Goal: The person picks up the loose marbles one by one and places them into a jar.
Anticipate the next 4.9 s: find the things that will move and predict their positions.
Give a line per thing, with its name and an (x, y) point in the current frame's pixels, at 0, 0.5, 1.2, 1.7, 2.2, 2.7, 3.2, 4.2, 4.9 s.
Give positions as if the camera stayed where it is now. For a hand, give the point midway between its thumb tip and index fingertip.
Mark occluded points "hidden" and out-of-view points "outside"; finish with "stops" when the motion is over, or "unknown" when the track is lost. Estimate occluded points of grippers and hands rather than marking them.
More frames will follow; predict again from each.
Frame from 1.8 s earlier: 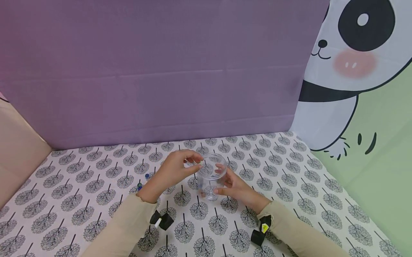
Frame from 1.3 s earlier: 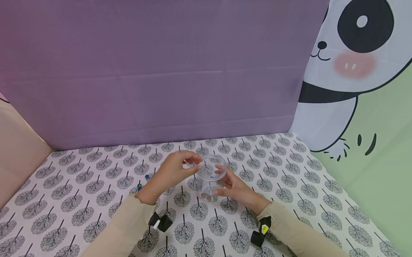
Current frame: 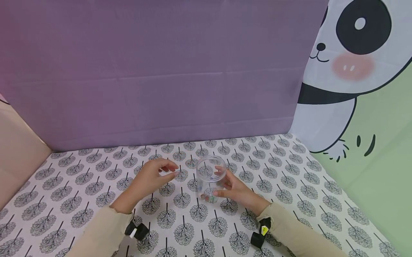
amber glass marble: hidden hidden hidden hidden hidden (141, 196) (141, 198) (148, 195) (158, 192)
left hand: (173, 171) (161, 175) (150, 180) (143, 187) (141, 195) (140, 196) (140, 198) (147, 195) (156, 191)

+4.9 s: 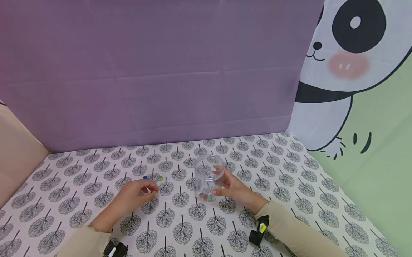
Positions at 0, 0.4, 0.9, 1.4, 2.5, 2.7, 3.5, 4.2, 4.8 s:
amber glass marble: (156, 192) (163, 190) (170, 186) (178, 181) (192, 171) (191, 170) (194, 165) (200, 166) hidden
left hand: (155, 191) (159, 189) (167, 185) (174, 180) (187, 171) (187, 170) (191, 165) (196, 166) (195, 165)

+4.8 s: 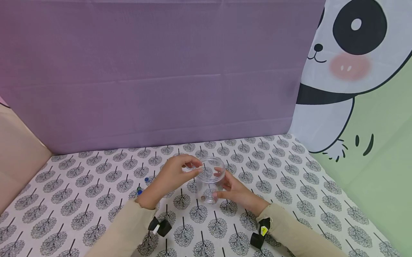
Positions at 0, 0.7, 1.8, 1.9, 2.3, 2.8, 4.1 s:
left hand: (196, 167) (176, 168) (144, 181) (142, 181) (139, 184) (137, 185) (137, 187)

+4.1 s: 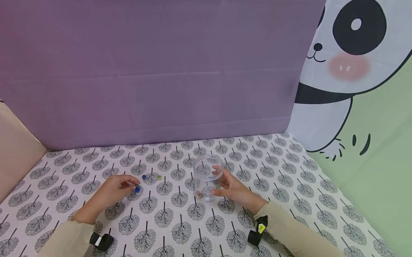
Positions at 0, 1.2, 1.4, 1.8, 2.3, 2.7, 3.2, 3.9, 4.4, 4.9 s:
teal glass marble: (136, 186) (136, 188) (136, 189) (135, 188) (135, 188) (135, 186) (136, 182) (137, 179) (139, 177) (147, 174)
left hand: (134, 185) (134, 188) (134, 189) (134, 189) (134, 189) (133, 186) (134, 181) (136, 177) (138, 176) (145, 173)

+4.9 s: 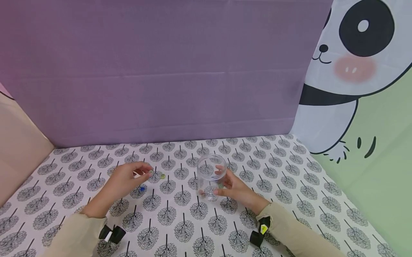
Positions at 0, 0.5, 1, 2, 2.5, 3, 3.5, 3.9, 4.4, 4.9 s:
teal glass marble: (151, 172) (159, 170) (166, 168) (183, 163) (189, 162) (195, 162) (198, 161) (201, 161) hidden hidden
left hand: (149, 171) (156, 169) (163, 167) (179, 164) (185, 162) (191, 162) (194, 161) (196, 162) (196, 161) (191, 163)

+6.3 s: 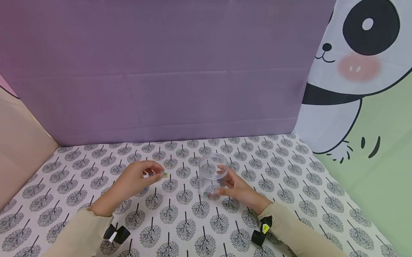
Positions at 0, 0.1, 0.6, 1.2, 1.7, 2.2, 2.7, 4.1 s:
left hand: (159, 172) (157, 173) (150, 178) (145, 181) (144, 184) (144, 187) (144, 188) (149, 183)

